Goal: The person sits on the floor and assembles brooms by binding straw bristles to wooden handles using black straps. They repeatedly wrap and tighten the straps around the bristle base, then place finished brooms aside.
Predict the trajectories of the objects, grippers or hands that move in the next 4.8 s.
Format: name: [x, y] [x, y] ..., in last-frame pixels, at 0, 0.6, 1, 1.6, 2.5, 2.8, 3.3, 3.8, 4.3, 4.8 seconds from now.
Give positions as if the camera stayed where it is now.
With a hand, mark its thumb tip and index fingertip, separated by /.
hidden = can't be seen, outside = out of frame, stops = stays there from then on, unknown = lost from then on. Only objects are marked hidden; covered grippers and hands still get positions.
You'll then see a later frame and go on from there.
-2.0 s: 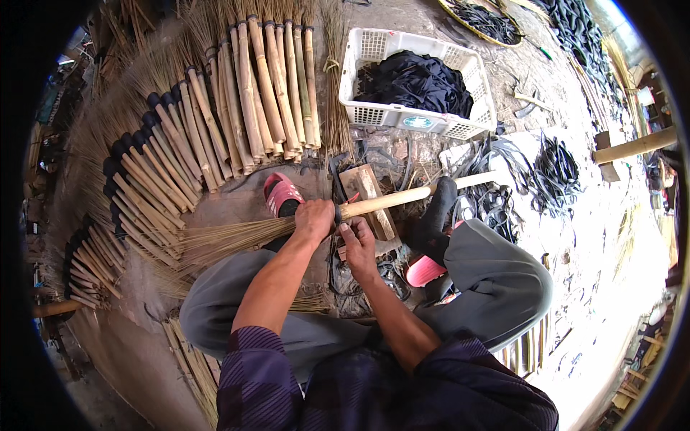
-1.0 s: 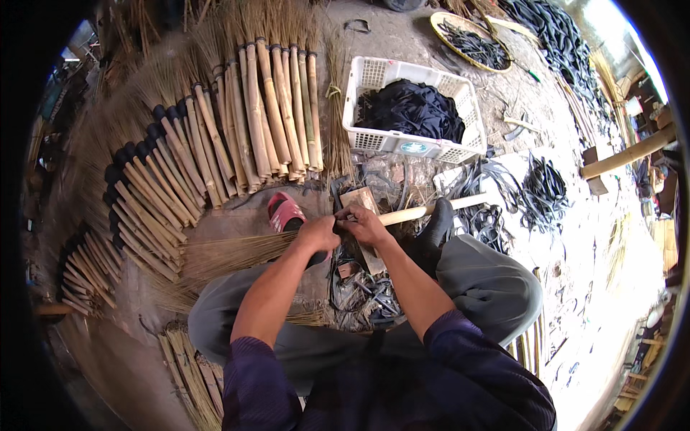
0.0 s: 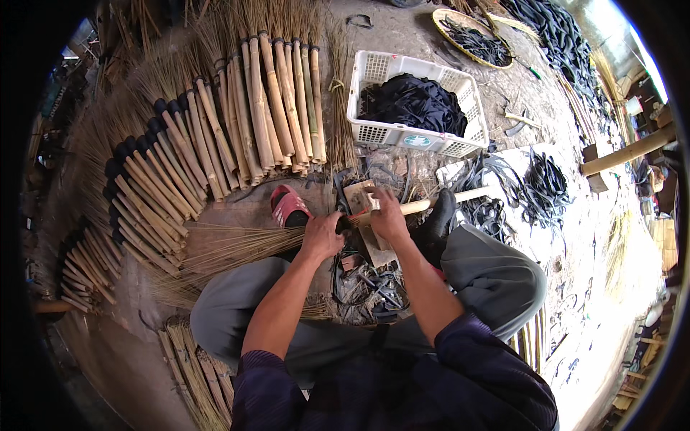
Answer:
black rubber strap: [343, 223] [343, 226] [344, 224] [346, 221] [325, 220] [333, 225] [321, 261] [317, 267] [316, 267] [337, 222]
left hand: [345, 234]/[340, 216] [343, 232]/[343, 215] [340, 233]/[343, 215] [344, 219]/[339, 215] [330, 219]/[330, 214] [326, 230]/[324, 210] [341, 234]/[332, 214] [341, 234]/[331, 213] [337, 231]/[330, 213] [327, 229]/[323, 226]
right hand: [372, 209]/[367, 199] [351, 228]/[348, 221] [352, 229]/[355, 221] [351, 227]/[352, 219] [349, 221]/[355, 214] [326, 255]/[330, 235] [311, 261]/[313, 254] [310, 269]/[313, 264] [303, 269]/[306, 261] [354, 235]/[359, 214]

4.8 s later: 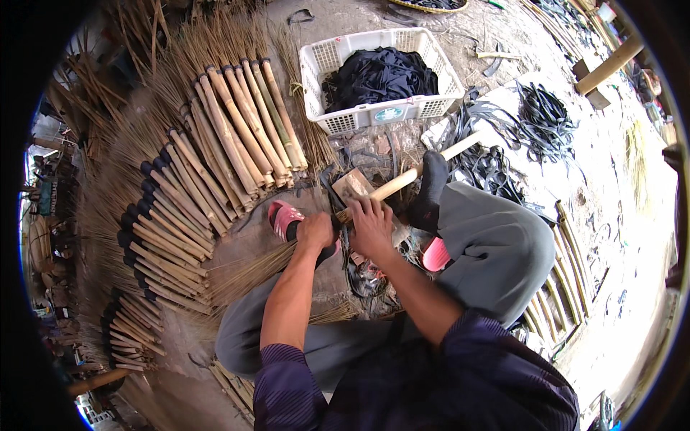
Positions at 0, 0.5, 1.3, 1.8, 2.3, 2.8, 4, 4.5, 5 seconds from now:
straw broom with bamboo handle: [345, 215] [343, 212] [344, 213] [312, 191] [180, 174] [195, 214] [242, 10] [154, 131] [152, 125]
black rubber strap: [335, 221] [336, 219] [333, 218] [247, 196] [164, 174] [182, 206] outside [141, 119] [142, 115]
left hand: [327, 231]/[324, 228] [328, 232]/[324, 225] [331, 233]/[322, 222] [307, 208]/[297, 194] [157, 212]/[168, 202] [154, 200]/[172, 189] [312, 243]/[312, 230] [268, 236]/[271, 241] [229, 195]/[224, 200]
right hand: [353, 230]/[351, 208] [347, 220]/[344, 213] [365, 214]/[360, 193] [390, 181]/[395, 149] [326, 207]/[333, 192] [325, 280]/[333, 276] [285, 162]/[287, 172] [363, 182]/[376, 169] [368, 196]/[384, 192]

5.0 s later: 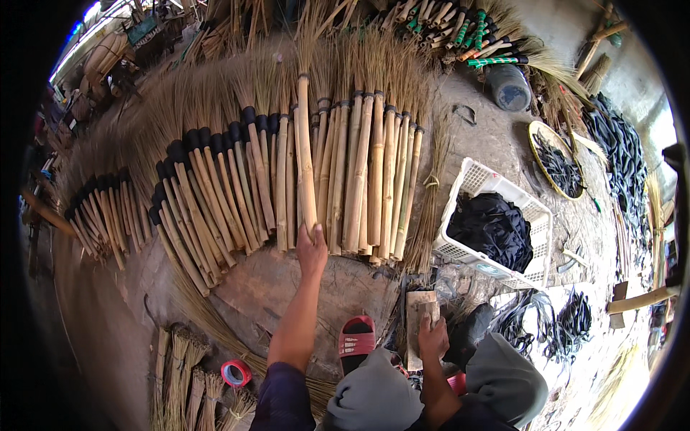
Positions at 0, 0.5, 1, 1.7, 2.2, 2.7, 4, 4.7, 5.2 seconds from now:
straw broom with bamboo handle: [303, 95] [304, 132] hidden hidden hidden hidden hidden hidden hidden
black rubber strap: [303, 77] [303, 112] hidden hidden hidden hidden hidden hidden hidden
tied straw bundle: [239, 350] [239, 350] [241, 356] [231, 360] [216, 338] [297, 242] [337, 246] [186, 277] [243, 346]
thin straw bundle: hidden hidden hidden hidden hidden hidden [353, 263] [366, 258] [364, 243]
left hand: [320, 227]/[307, 223] [312, 274]/[308, 271] [277, 365]/[263, 376] [272, 358]/[275, 362] [252, 349]/[257, 357] [341, 272]/[341, 280] [356, 305]/[355, 295] [235, 311]/[244, 319] [304, 382]/[282, 369]
right hand: [427, 318]/[438, 320] [426, 317]/[442, 317] [431, 313]/[446, 310] [433, 309]/[444, 304] [436, 310]/[451, 300] [343, 317]/[347, 307] [363, 309]/[365, 309] [413, 300]/[421, 298] [381, 311]/[385, 321]

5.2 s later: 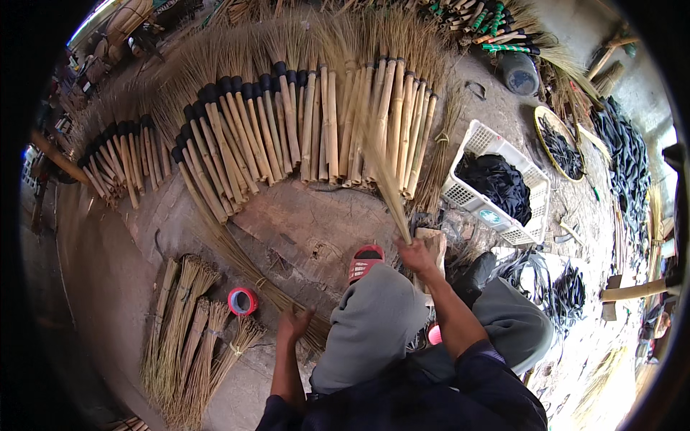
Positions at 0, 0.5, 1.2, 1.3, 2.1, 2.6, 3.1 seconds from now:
thin straw bundle: [383, 172] [218, 153] [306, 189] [314, 194] [422, 212] hidden hidden
left hand: [310, 313]/[289, 301] [285, 181]/[289, 195] [372, 239]/[362, 243] [378, 250]/[366, 233] [420, 217]/[410, 210] [333, 200]/[327, 175] [341, 201]/[332, 175]
right hand: [394, 236]/[396, 249] [379, 240]/[384, 222] [375, 251]/[377, 246] [382, 247]/[386, 241] [515, 331]/[524, 311] [505, 379]/[514, 381] [501, 376]/[510, 376]

